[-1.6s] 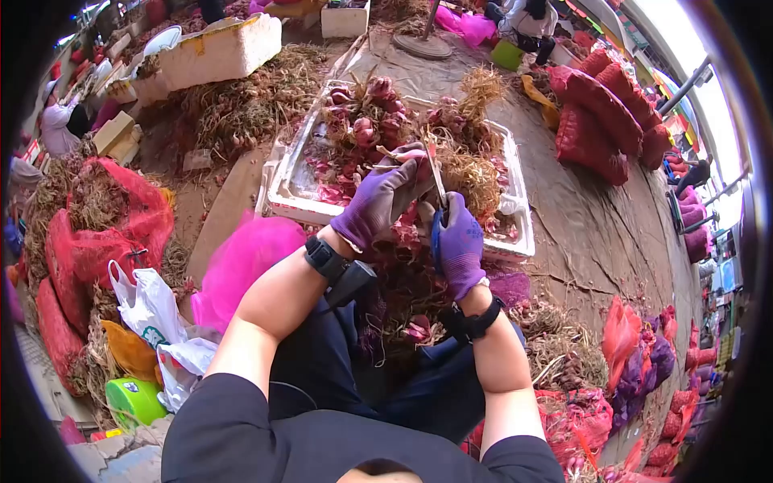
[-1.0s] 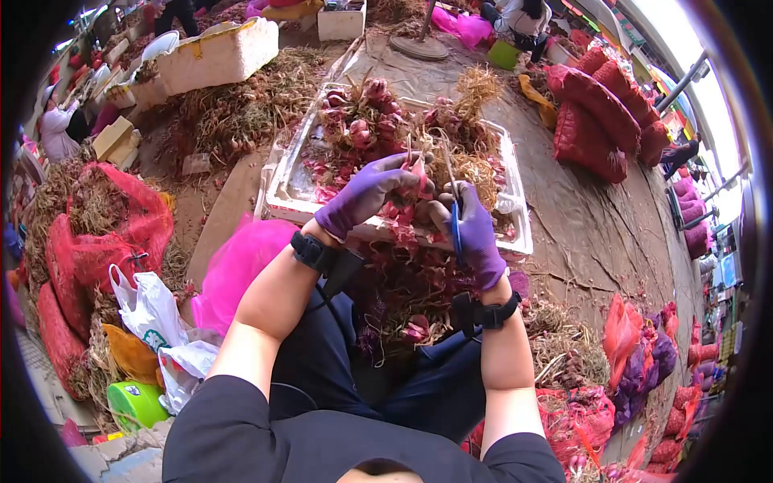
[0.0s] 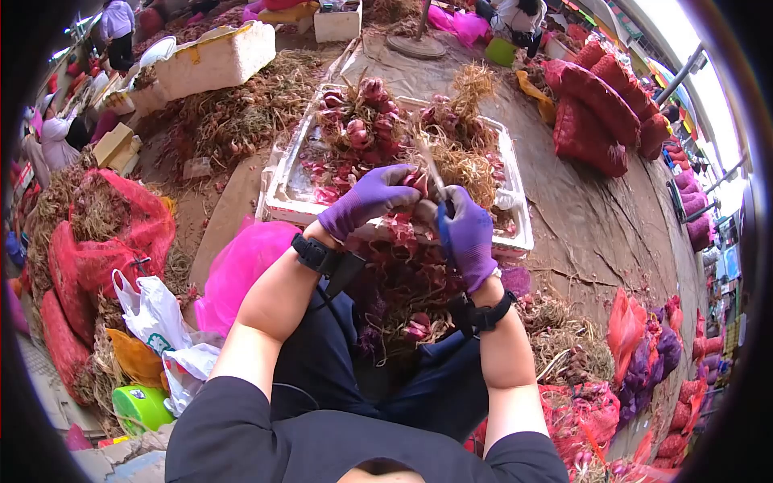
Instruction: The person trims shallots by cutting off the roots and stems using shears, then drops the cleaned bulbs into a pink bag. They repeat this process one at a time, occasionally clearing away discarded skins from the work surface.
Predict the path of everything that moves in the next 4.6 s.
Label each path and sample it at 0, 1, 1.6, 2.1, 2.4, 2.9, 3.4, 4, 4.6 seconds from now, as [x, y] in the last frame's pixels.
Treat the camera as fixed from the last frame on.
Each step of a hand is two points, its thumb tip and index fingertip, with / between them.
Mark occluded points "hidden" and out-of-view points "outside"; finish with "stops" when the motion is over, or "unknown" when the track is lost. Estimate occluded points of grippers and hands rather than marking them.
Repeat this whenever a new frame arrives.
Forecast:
blue-handled shears: [441, 198] [469, 184] [466, 186] [473, 188] [473, 188] [476, 187] [471, 189] [475, 189] [478, 191]
red shallot: [417, 182] [438, 185] [440, 188] [441, 194] [440, 192] [436, 190] [440, 193] stops
left hand: [420, 194]/[424, 191] [432, 191]/[441, 173] [429, 196]/[437, 175] [434, 201]/[445, 182] [439, 207]/[448, 180] [438, 205]/[451, 186] [441, 208]/[450, 193] [439, 202]/[448, 179] [431, 184]/[440, 179]
right hand: [421, 206]/[447, 199] [444, 195]/[457, 171] [444, 193]/[458, 174] [452, 194]/[464, 175] [454, 192]/[463, 176] [454, 191]/[465, 173] [452, 201]/[460, 179] [456, 190]/[462, 176] [460, 194]/[460, 180]

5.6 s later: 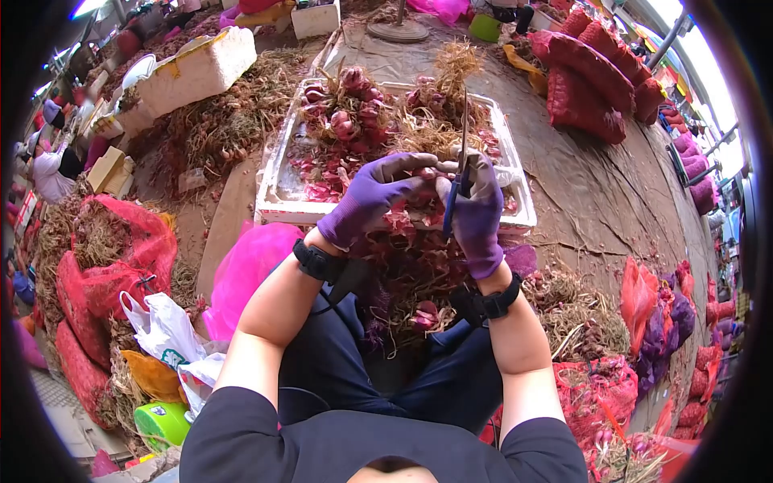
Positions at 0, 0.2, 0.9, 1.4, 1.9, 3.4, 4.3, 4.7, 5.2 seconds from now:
blue-handled shears: [461, 167] [462, 173] [478, 164] [477, 163] [472, 184] [452, 205] [495, 178] [528, 178] [469, 172]
red shallot: hidden hidden hidden hidden hidden [416, 169] [459, 172] [498, 170] [432, 193]
dry shallot stalk: hidden hidden hidden hidden hidden [425, 149] [406, 167] [441, 279] hidden
left hand: [420, 179]/[433, 161] [426, 184]/[440, 166] [259, 259]/[268, 264] [370, 196]/[375, 186] [410, 181]/[405, 160] [421, 182]/[417, 164] [424, 174]/[430, 160] [430, 292]/[441, 276] [426, 178]/[449, 180]
right hand: [438, 175]/[451, 159] [438, 176]/[452, 156] [463, 159]/[459, 151] [455, 158]/[460, 157] [453, 180]/[455, 180] [437, 197]/[435, 203] [472, 169]/[458, 163] [511, 161]/[501, 157] [444, 187]/[449, 159]

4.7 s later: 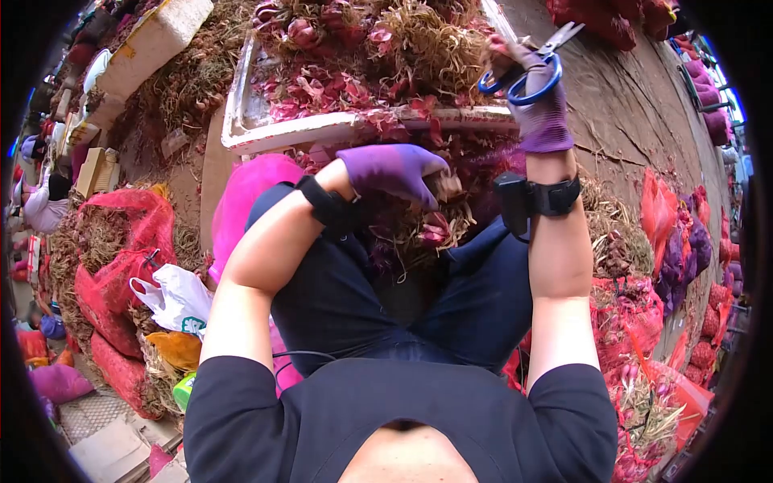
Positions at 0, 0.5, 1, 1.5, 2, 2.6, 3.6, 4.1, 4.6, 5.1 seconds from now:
blue-handled shears: [537, 60] [460, 50] [487, 44] [466, 49] [476, 44] [475, 47] [467, 49] [469, 56] [446, 51] [479, 68]
red shallot: [498, 51] [416, 81] [427, 71] [408, 53] [413, 63] [409, 65] [417, 65] [419, 65] [407, 63] [395, 55]
left hand: [433, 203]/[445, 182] [402, 61]/[436, 65] [412, 65]/[437, 59] [404, 62]/[406, 35] [410, 66]/[419, 46] [404, 62]/[416, 54] [401, 65]/[410, 38] [406, 78]/[411, 37] [413, 73]/[423, 62] [390, 65]/[402, 38]
right hand: [513, 41]/[500, 36] [429, 71]/[431, 39] [446, 55]/[451, 34] [433, 64]/[438, 49] [441, 61]/[449, 35] [443, 60]/[457, 36] [437, 60]/[439, 49] [444, 62]/[442, 51] [432, 73]/[437, 43] [455, 80]/[457, 69]

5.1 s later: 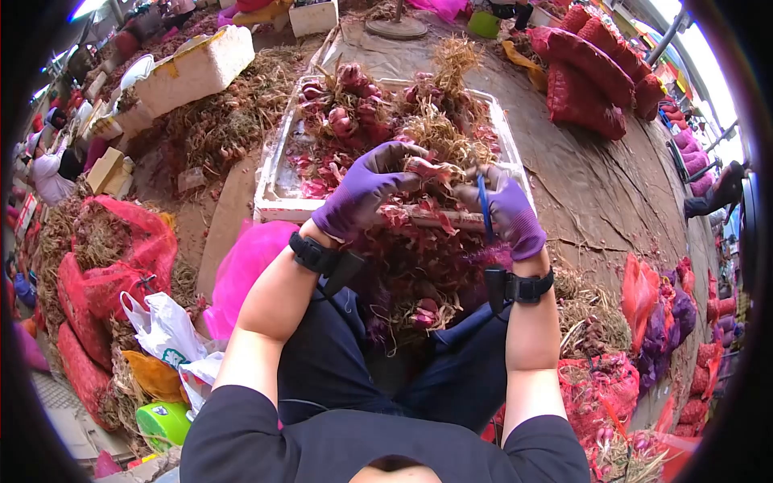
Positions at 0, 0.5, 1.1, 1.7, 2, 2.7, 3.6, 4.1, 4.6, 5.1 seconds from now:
blue-handled shears: [481, 181] [471, 167] [462, 167] [472, 168] [477, 167] [473, 170] [475, 172] [451, 173] [448, 175] [441, 172]
red shallot: [419, 165] [424, 170] [418, 183] [433, 181] [435, 182] [423, 177] [417, 185] stops
left hand: [416, 176]/[428, 153] [417, 165]/[426, 160] [407, 159]/[416, 162] [417, 174]/[427, 156] [417, 181]/[430, 157] [426, 177]/[437, 172] [415, 197]/[433, 174] [410, 200]/[434, 177] [413, 189]/[432, 179] [416, 173]/[430, 173]
right hand: [461, 191]/[464, 179] [444, 177]/[455, 157] [438, 182]/[446, 158] [448, 180]/[456, 155] [451, 181]/[460, 156] [452, 180]/[457, 158] [449, 173]/[459, 158] [438, 188]/[441, 167] [433, 189]/[438, 170] [431, 191]/[438, 173]

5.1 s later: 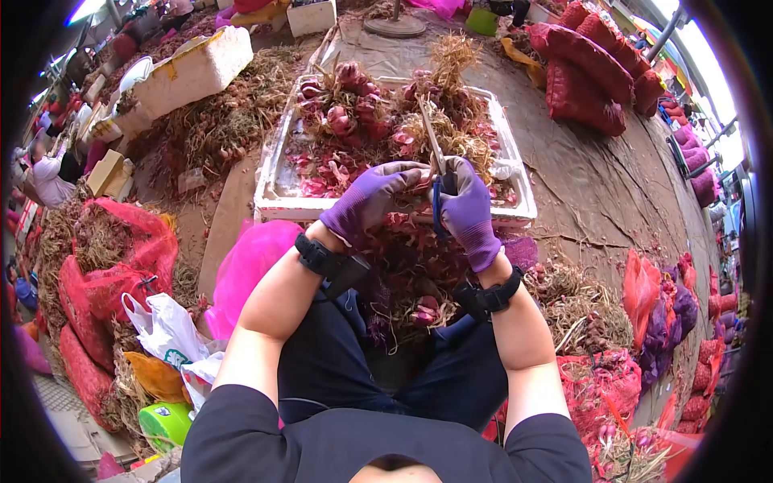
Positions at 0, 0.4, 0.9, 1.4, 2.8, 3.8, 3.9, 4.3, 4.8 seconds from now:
blue-handled shears: [440, 169] [484, 159] [428, 178] [465, 163] [453, 171] [445, 174] [454, 168] [467, 165] [454, 168]
red shallot: [418, 182] [407, 179] [376, 143] [410, 163] [384, 146] [394, 155] [397, 155] [429, 174] [429, 180]
left hand: [415, 170]/[429, 170] [409, 190]/[423, 171] [380, 140]/[384, 138] [406, 165]/[414, 150] [397, 150]/[403, 155] [402, 156]/[405, 153] [404, 160]/[405, 155] [433, 178]/[441, 177] [431, 179]/[439, 183]
right hand: [430, 188]/[437, 169] [464, 163]/[473, 157] [406, 201]/[434, 183] [439, 165]/[448, 157] [428, 177]/[442, 168] [417, 181]/[427, 187] [423, 176]/[435, 172] [446, 175]/[449, 161] [438, 184]/[442, 166]

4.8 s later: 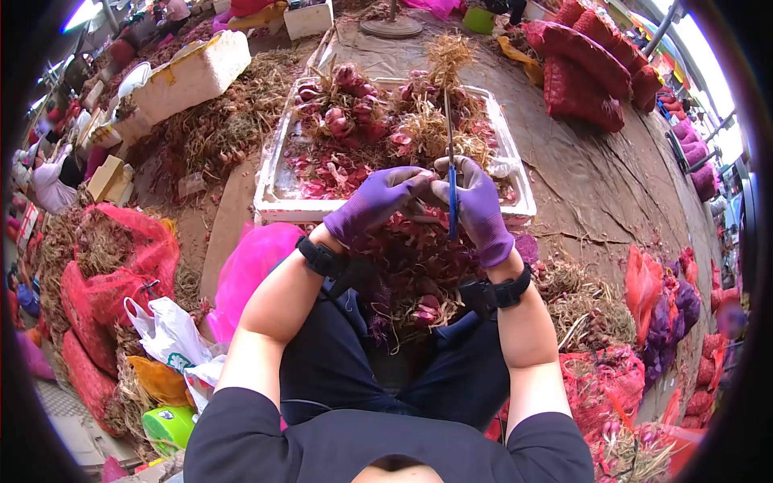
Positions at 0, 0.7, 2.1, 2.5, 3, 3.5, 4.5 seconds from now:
blue-handled shears: [452, 167] [453, 162] [474, 165] [462, 160] [470, 162] [452, 169] [435, 174]
red shallot: [426, 179] [421, 187] [426, 164] [427, 167] [421, 169] [402, 164] [399, 165]
left hand: [428, 178]/[437, 182] [424, 171]/[444, 173] [425, 166]/[433, 140] [423, 178]/[431, 158] [423, 176]/[432, 159] [399, 155]/[409, 161] [393, 152]/[414, 160]
right hand: [436, 182]/[440, 165] [439, 175]/[446, 160] [451, 167]/[451, 156] [442, 177]/[450, 155] [449, 176]/[456, 160] [427, 196]/[454, 171] [410, 191]/[436, 179]

